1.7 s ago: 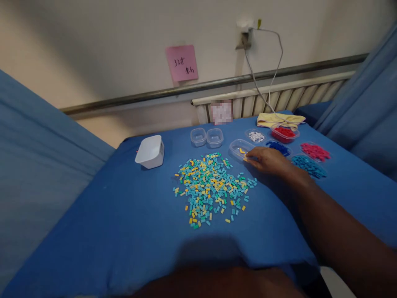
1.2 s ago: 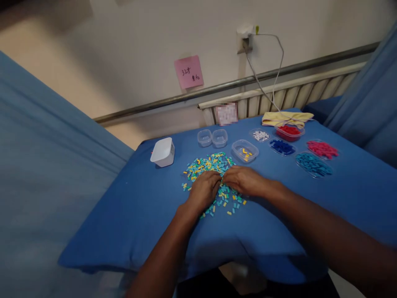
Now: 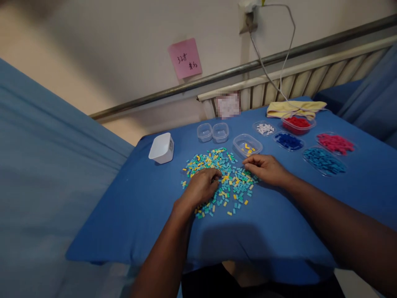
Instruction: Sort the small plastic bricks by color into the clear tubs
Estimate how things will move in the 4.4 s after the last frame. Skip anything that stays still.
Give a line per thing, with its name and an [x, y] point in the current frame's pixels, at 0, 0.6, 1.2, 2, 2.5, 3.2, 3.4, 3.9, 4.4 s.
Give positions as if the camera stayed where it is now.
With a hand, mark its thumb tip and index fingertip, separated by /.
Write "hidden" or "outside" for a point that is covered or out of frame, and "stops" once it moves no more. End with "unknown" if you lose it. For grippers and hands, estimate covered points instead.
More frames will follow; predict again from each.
left hand: [217, 183]/[222, 177] [217, 177]/[223, 173] [222, 179]/[227, 182] [222, 180]/[225, 185] [230, 160]/[229, 160] [236, 182]/[240, 182] [237, 182]/[242, 183] [231, 200]/[236, 200] [238, 196]/[236, 199]
right hand: [245, 166]/[242, 166] [243, 166]/[242, 167] [243, 166]/[242, 167] [244, 166]/[242, 168] [244, 167]/[241, 168] [244, 167]/[241, 167] [245, 167]/[242, 167] [250, 200]/[248, 202] [244, 201]/[247, 202]

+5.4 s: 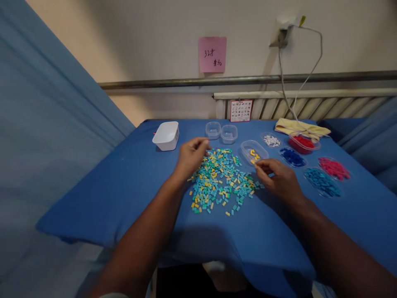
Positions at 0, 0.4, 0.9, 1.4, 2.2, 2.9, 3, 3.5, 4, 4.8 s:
left hand: [208, 143]/[210, 143] [177, 145]/[180, 150] [179, 146]/[183, 151] [181, 146]/[184, 151] [183, 147]/[186, 153] stops
right hand: [258, 169]/[256, 168] [255, 150]/[253, 148] [225, 185]/[213, 182] [233, 172]/[231, 173] [227, 168]/[223, 170] [225, 169]/[222, 170] [229, 164]/[226, 164] [232, 157]/[231, 157] [225, 165]/[225, 165] [233, 150]/[230, 150]

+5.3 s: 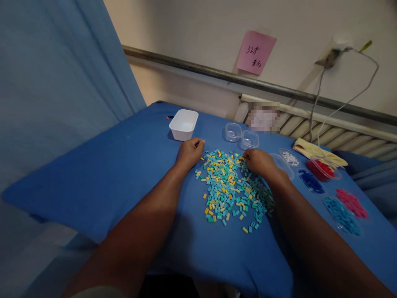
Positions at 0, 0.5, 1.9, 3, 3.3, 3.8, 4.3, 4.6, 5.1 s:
small yellow brick: hidden hidden hidden hidden hidden [232, 167] [260, 160] hidden hidden
right hand: [250, 162]/[244, 159] [243, 165]/[237, 166] [243, 163]/[242, 165] [234, 158]/[227, 157] [238, 159]/[232, 157] [237, 167]/[231, 169] [261, 162]/[259, 160] [284, 162]/[281, 159] [230, 158]/[225, 157]

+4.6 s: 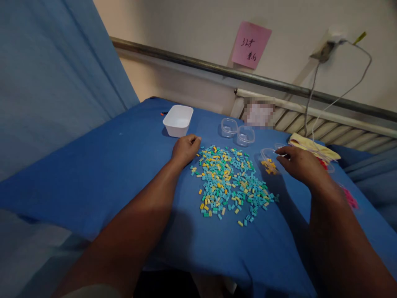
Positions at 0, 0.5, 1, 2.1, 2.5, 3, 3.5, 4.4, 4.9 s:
right hand: [279, 157]/[276, 154] [225, 154]/[220, 153] [228, 157]/[222, 154] [228, 154]/[226, 153] [226, 160]/[224, 158] [242, 153]/[241, 152] [235, 165]/[229, 165] [234, 178]/[226, 176] [235, 180]/[227, 178]

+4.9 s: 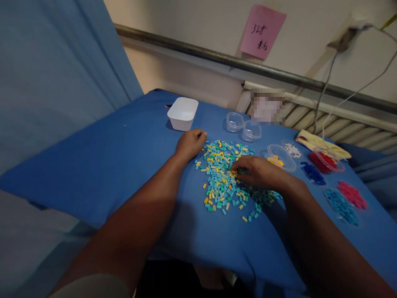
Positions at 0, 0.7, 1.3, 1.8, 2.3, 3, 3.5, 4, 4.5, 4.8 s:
small yellow brick: hidden hidden hidden hidden hidden hidden hidden [225, 181] [234, 175] [234, 175]
right hand: [239, 175]/[231, 173] [239, 174]/[238, 177] [245, 174]/[238, 176] [243, 177]/[238, 179] [283, 154]/[279, 150] [245, 172]/[242, 174] [236, 175]/[228, 176] [230, 184]/[222, 183] [243, 175]/[237, 176] [246, 174]/[239, 176]

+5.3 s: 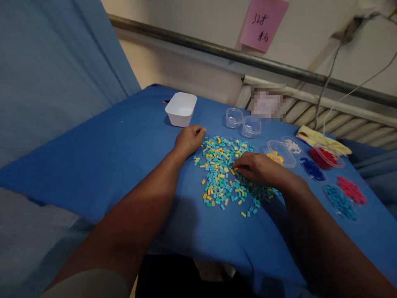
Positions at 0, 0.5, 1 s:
right hand: [239, 170]/[232, 172] [245, 172]/[239, 173] [240, 173]/[238, 179]

